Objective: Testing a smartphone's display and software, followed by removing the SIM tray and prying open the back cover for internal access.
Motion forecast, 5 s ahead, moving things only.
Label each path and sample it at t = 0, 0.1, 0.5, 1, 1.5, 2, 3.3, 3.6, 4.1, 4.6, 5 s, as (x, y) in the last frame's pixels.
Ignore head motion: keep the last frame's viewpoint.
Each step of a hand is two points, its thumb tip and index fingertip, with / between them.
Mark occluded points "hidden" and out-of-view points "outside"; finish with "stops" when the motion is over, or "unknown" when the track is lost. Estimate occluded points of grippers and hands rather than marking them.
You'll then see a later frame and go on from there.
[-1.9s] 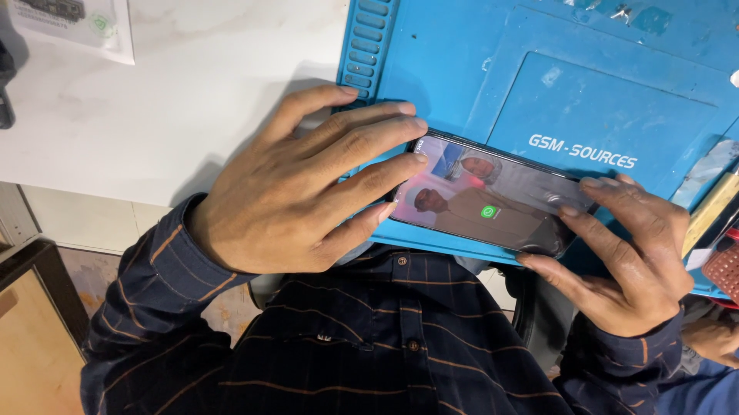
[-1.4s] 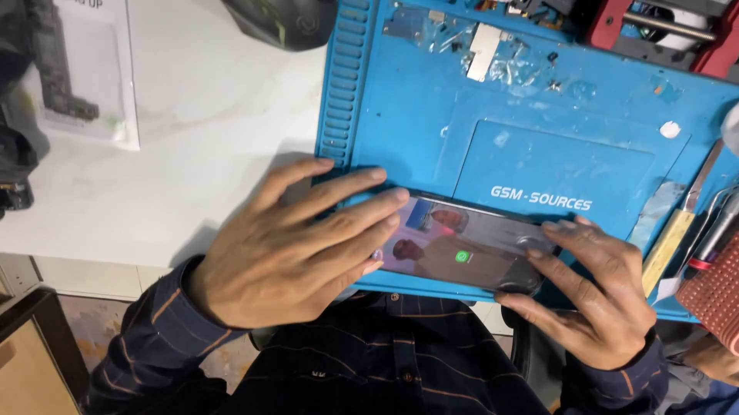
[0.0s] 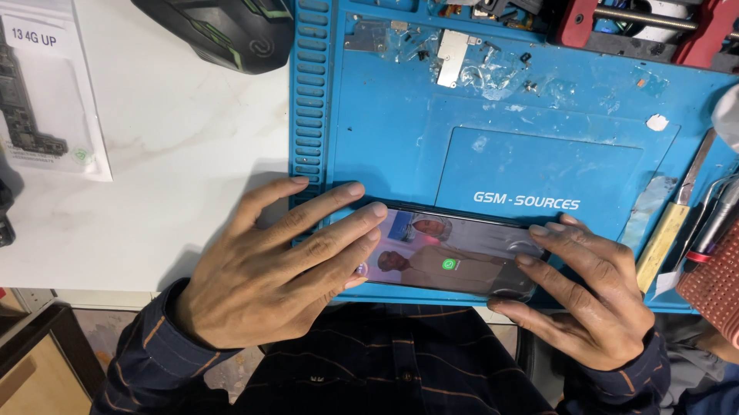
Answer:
left hand: (366, 268)/(382, 229) (367, 270)/(381, 229) (366, 271)/(380, 229) (364, 269)/(383, 229) (363, 270)/(378, 229) (362, 271)/(377, 230) (366, 270)/(381, 228) (366, 268)/(382, 227) (366, 272)/(382, 230) (371, 273)/(377, 232) (370, 271)/(375, 250)

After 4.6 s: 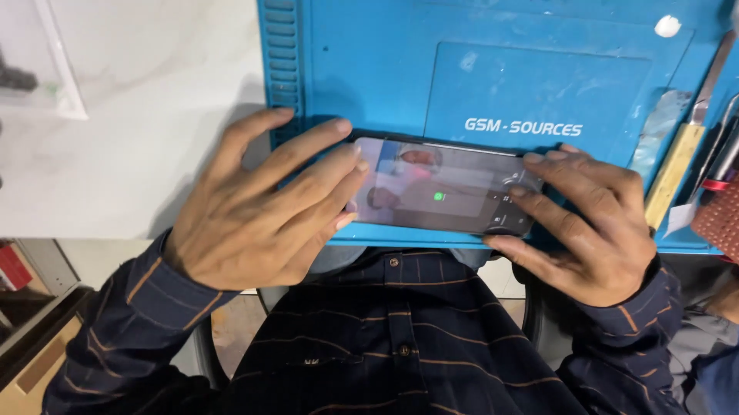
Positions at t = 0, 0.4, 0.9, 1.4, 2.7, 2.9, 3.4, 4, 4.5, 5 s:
knife with yellow wooden handle: (684, 148) (684, 148) (684, 148) (684, 148) (684, 148) (684, 148) (684, 148) (684, 148) outside (694, 160)
left hand: (356, 210)/(359, 166) (353, 205)/(356, 182) (331, 231)/(357, 188) (329, 245)/(353, 205) (368, 268)/(401, 224) (375, 265)/(404, 227) (378, 263)/(416, 227) (370, 253)/(422, 233) (381, 256)/(431, 230) (376, 258)/(435, 232)
right hand: (492, 240)/(518, 196) (494, 237)/(517, 194) (494, 241)/(521, 196) (500, 243)/(519, 200) (492, 242)/(514, 198) (492, 242)/(514, 198) (493, 242)/(512, 198) (594, 293)/(601, 226) (722, 279)/(702, 230) (693, 275)/(674, 237)

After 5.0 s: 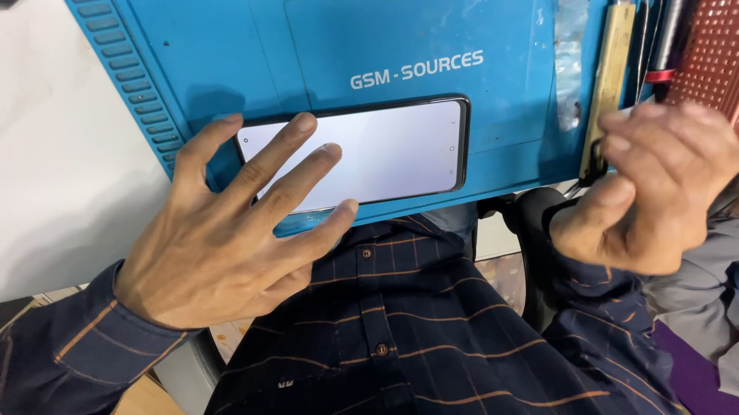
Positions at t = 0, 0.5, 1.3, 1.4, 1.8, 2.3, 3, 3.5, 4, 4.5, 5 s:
black smartphone: (353, 154) (349, 154) (350, 155) (350, 155) (352, 155) (350, 159) (352, 160) (348, 162) (350, 162) (343, 195) (312, 251)
left hand: (307, 248)/(349, 207) (313, 237)/(356, 207) (334, 235)/(375, 206) (336, 234)/(378, 206) (340, 239)/(384, 203) (356, 236)/(398, 203) (392, 224)/(444, 196) (401, 229)/(450, 199) (430, 230)/(455, 178) (338, 246)/(254, 192) (297, 365)/(280, 275)
right hand: (621, 186)/(603, 148) (519, 233)/(511, 198) (501, 226)/(497, 194) (498, 226)/(496, 195) (496, 221)/(495, 193) (496, 223)/(495, 194) (504, 230)/(497, 196) (503, 229)/(496, 193) (508, 229)/(496, 195) (402, 231)/(451, 149) (354, 289)/(358, 223)

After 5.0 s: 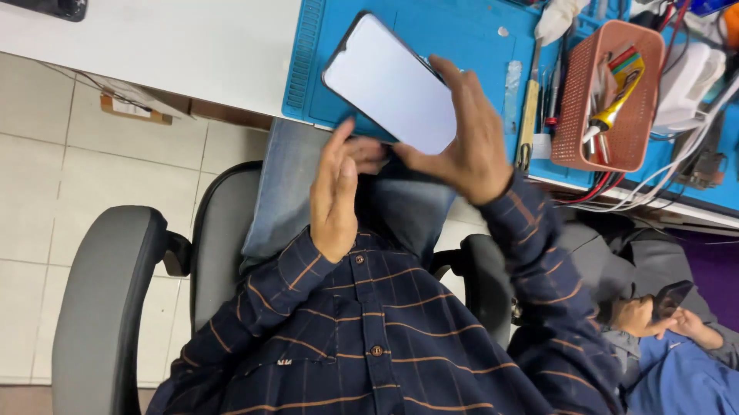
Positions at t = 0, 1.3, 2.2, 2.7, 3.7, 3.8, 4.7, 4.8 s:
black smartphone: (395, 85) (407, 152) (437, 201) (439, 207) (427, 203) (423, 203) (402, 189) (401, 189)
left hand: (346, 164)/(347, 122) (359, 151)/(356, 112) (398, 176)/(449, 170) (395, 179)/(467, 188) (382, 168)/(461, 183) (377, 165)/(460, 181) (354, 154)/(440, 173) (354, 156)/(435, 169)
right hand: (394, 144)/(435, 61) (383, 240)/(451, 162) (427, 248)/(526, 150) (477, 198)/(507, 153) (518, 208)/(527, 159) (519, 206)/(527, 159) (407, 257)/(458, 160) (406, 254)/(456, 159)

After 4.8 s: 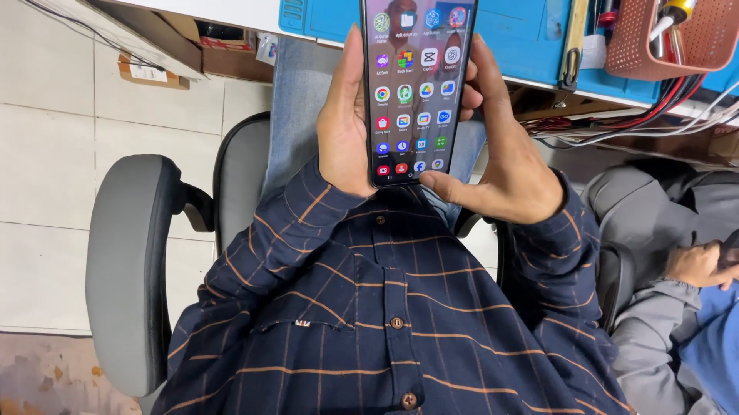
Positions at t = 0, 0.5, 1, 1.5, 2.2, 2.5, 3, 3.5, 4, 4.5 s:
black smartphone: (415, 86) (412, 81) (410, 81) (415, 87) (414, 102) (409, 105) (410, 114) (416, 119) (445, 174) (445, 168)
left hand: (352, 37)/(455, 50) (352, 34)/(441, 54) (350, 37)/(420, 42) (346, 34)/(463, 63) (350, 41)/(467, 64) (344, 42)/(463, 53) (348, 63)/(467, 87) (356, 69)/(464, 93) (407, 99)/(493, 124) (403, 96)/(472, 101)
right hand: (425, 175)/(483, 43) (409, 179)/(487, 42) (431, 171)/(483, 47) (466, 171)/(518, 29) (475, 165)/(532, 25) (475, 165)/(539, 26) (470, 165)/(531, 29) (483, 149)/(539, 25) (496, 179)/(495, 52) (499, 178)/(481, 58)

